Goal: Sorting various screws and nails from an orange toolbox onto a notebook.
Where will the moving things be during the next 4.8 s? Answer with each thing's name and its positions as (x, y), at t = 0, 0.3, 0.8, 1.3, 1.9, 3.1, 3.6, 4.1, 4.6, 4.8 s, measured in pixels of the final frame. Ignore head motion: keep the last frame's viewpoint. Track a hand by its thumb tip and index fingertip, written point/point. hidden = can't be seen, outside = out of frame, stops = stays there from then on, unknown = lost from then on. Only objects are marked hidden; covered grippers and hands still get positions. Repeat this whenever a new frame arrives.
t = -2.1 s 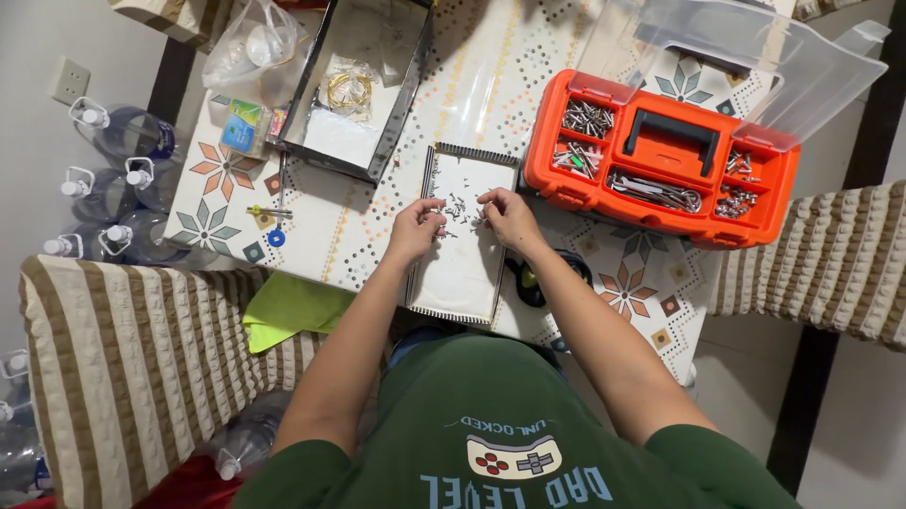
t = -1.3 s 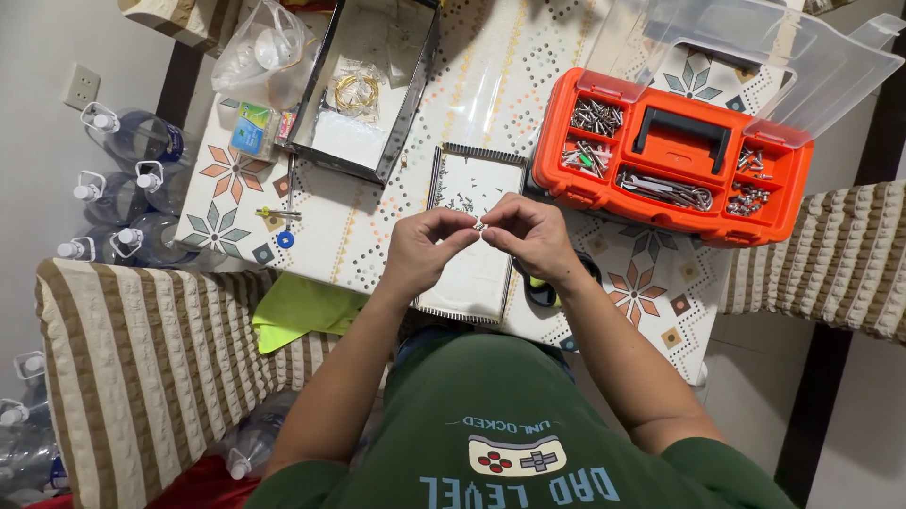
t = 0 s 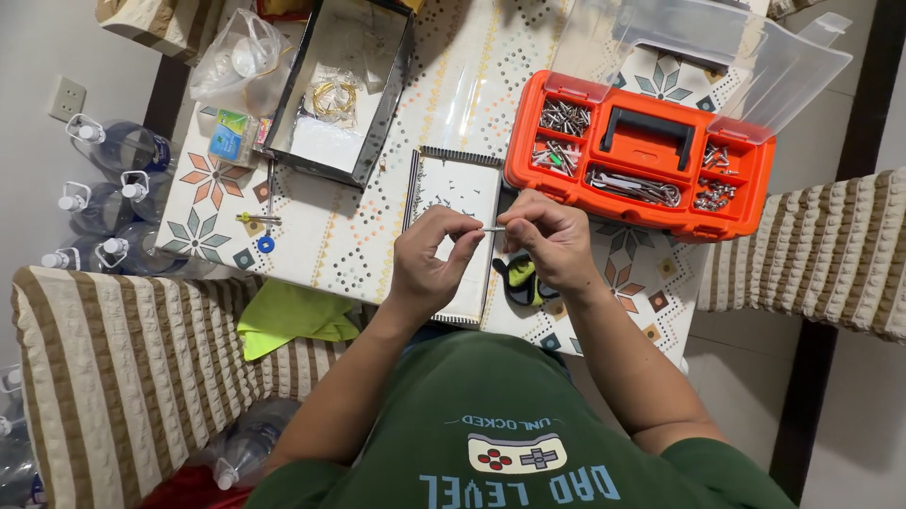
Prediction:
long silver screw: (493, 229) (493, 224) (459, 232) (456, 226) (456, 226) hidden hidden (344, 237) (417, 220) (492, 218)
left hand: (480, 233)/(477, 226) (479, 232)/(475, 228) (442, 231)/(443, 235) (440, 232)/(441, 235) (448, 239)/(443, 230) (563, 260)/(558, 256) (369, 239)/(361, 238) (314, 245)/(295, 247) (409, 228)/(408, 220) (490, 224)/(490, 217)
right hand: (515, 225)/(502, 222) (518, 223)/(507, 222) (477, 234)/(471, 221) (468, 229)/(464, 226) (470, 223)/(466, 225) (579, 258)/(561, 258) (432, 242)/(420, 234) (381, 233)/(371, 226) (429, 230)/(421, 217) (499, 228)/(495, 220)

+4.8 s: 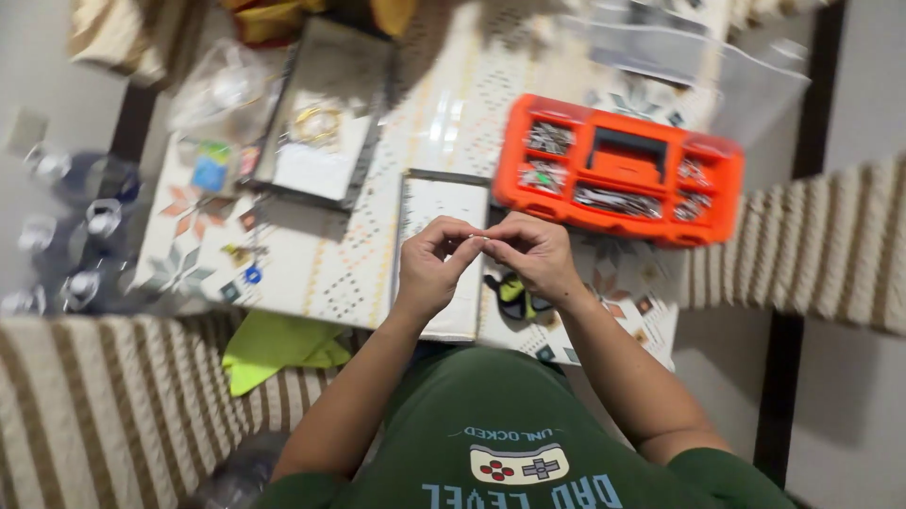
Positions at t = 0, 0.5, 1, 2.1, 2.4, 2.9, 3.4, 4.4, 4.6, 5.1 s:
small bunch of silver screws: hidden hidden hidden hidden hidden hidden hidden (506, 232) (548, 231) (729, 214)
left hand: (478, 242)/(478, 236) (595, 270)/(596, 252) (485, 286)/(472, 276) (420, 244)/(422, 240) (432, 241)/(426, 236) (430, 235)/(425, 230) (426, 222)/(428, 217) (474, 222)/(470, 218) (513, 212)/(513, 206) (693, 202)/(694, 193)
right hand: (488, 245)/(482, 237) (717, 170)/(721, 158) (632, 230)/(626, 227) (443, 241)/(446, 236) (471, 219)/(468, 218) (473, 222)/(476, 216) (473, 224)/(469, 227) (515, 216)/(494, 217) (570, 212)/(533, 205) (759, 200)/(720, 187)

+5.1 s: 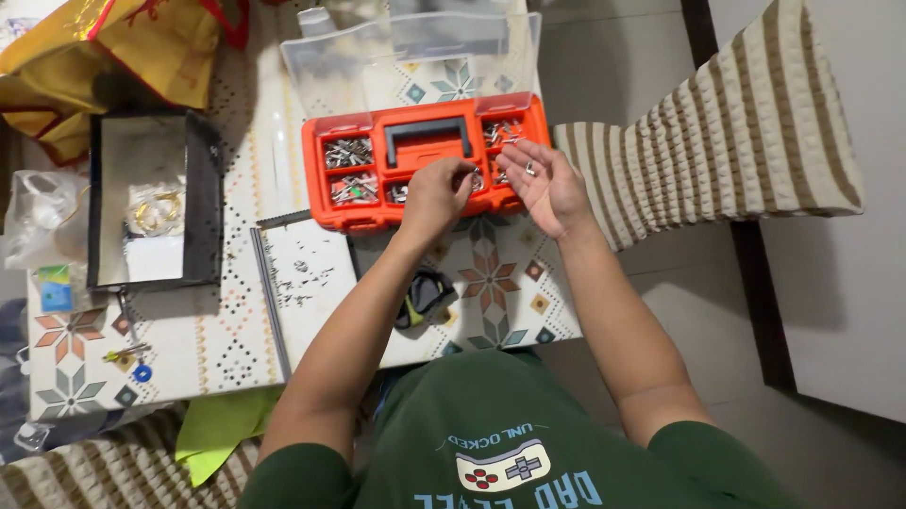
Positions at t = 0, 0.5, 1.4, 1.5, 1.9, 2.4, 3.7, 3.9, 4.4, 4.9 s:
left hand: (470, 173)/(470, 164) (460, 173)/(457, 160) (313, 313)/(300, 295) (290, 298)/(285, 285) (290, 275)/(284, 276) (269, 265)/(276, 280) (416, 196)/(424, 183) (447, 187)/(462, 158) (475, 131)/(478, 112) (376, 279)/(379, 284)
right hand: (545, 147)/(516, 144) (548, 107)/(514, 120) (312, 295)/(306, 282) (305, 286)/(296, 275) (295, 272)/(297, 268) (327, 256)/(328, 252) (471, 221)/(464, 208) (539, 175)/(518, 169) (554, 114)/(519, 124) (442, 244)/(428, 241)

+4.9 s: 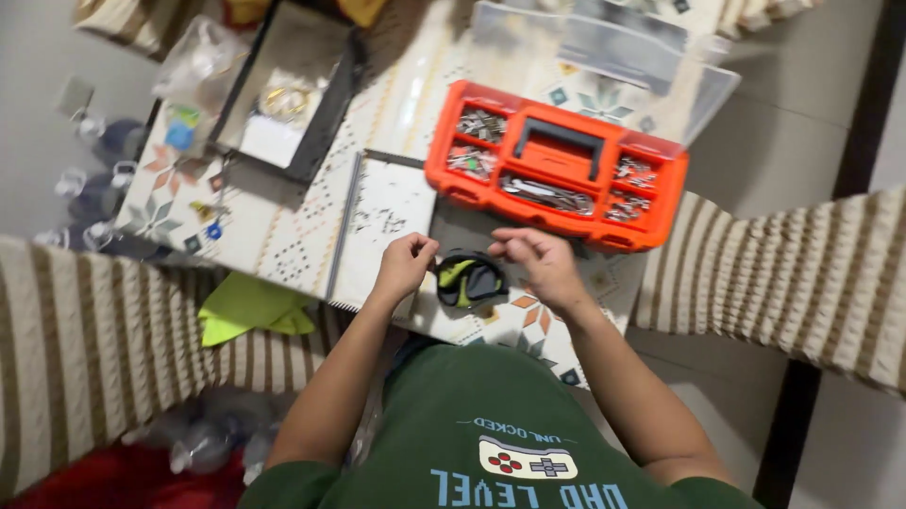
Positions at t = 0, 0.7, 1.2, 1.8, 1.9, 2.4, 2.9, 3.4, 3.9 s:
left hand: (435, 244)/(434, 250) (358, 195)/(363, 186) (372, 180)/(377, 172) (377, 169)/(381, 162) (364, 167)/(367, 163) (354, 219)/(358, 215) (368, 217)/(374, 222) (466, 231)/(473, 227) (613, 172)/(611, 164)
right hand: (516, 239)/(503, 230) (388, 202)/(393, 188) (397, 201)/(397, 190) (395, 200)/(393, 193) (392, 201)/(393, 199) (401, 215)/(400, 210) (403, 224)/(408, 219) (493, 237)/(495, 235) (634, 179)/(638, 171)

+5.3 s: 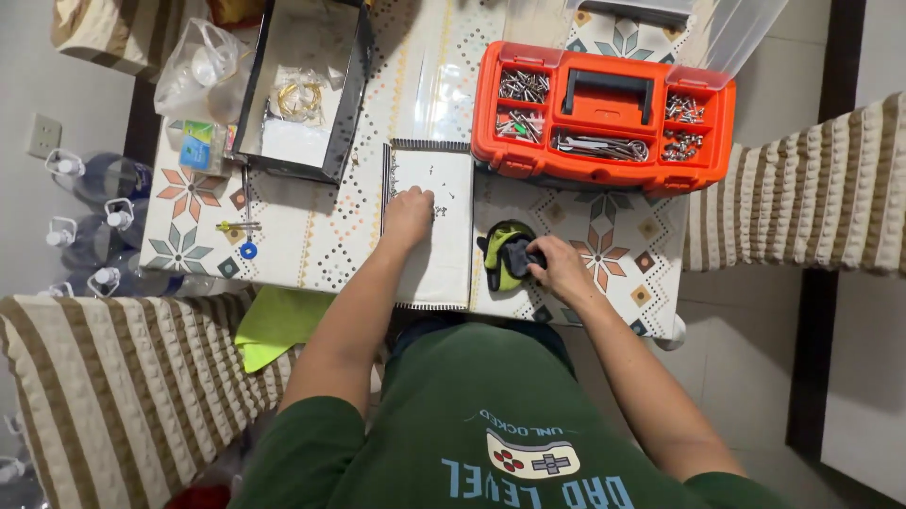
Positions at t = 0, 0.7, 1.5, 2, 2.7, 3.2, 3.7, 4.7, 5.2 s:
green cloth with black trim: (508, 256) (510, 250) (497, 273) (493, 270) (499, 269) (501, 260) (498, 251) (534, 268) (520, 259)
left hand: (424, 207)/(425, 206) (466, 219)/(469, 213) (500, 225)/(502, 232) (499, 226)/(503, 225) (501, 247)/(497, 237) (496, 229)/(499, 222) (495, 230)/(498, 217) (607, 220)/(599, 219) (647, 148)/(640, 135)
right hand: (527, 270)/(532, 250) (540, 207)/(534, 214) (514, 222)/(515, 231) (501, 233)/(515, 230) (512, 245)/(509, 251) (520, 228)/(512, 225) (527, 221)/(508, 219) (587, 252)/(575, 254) (588, 264)/(575, 261)

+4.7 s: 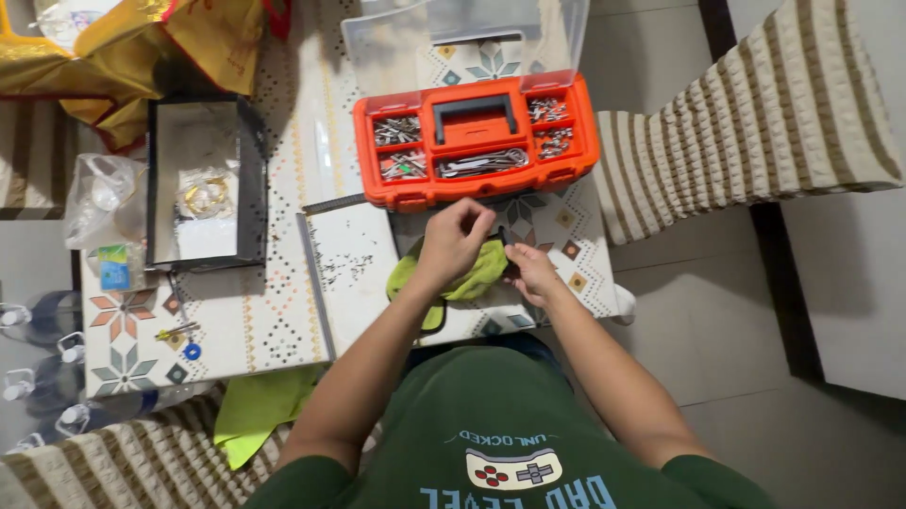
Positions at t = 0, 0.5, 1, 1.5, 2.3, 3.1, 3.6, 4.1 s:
left hand: (490, 215)/(485, 216) (512, 138)/(504, 128) (372, 305)/(366, 301) (329, 284)/(327, 278) (333, 282)/(326, 277) (330, 264)/(336, 253) (322, 268)/(331, 242) (362, 247)/(373, 235)
right hand: (507, 245)/(498, 250) (515, 255)/(504, 256) (428, 271)/(426, 262) (355, 262)/(346, 249) (355, 253)/(359, 250) (359, 245)/(358, 241) (360, 240)/(353, 238) (396, 243)/(392, 243)

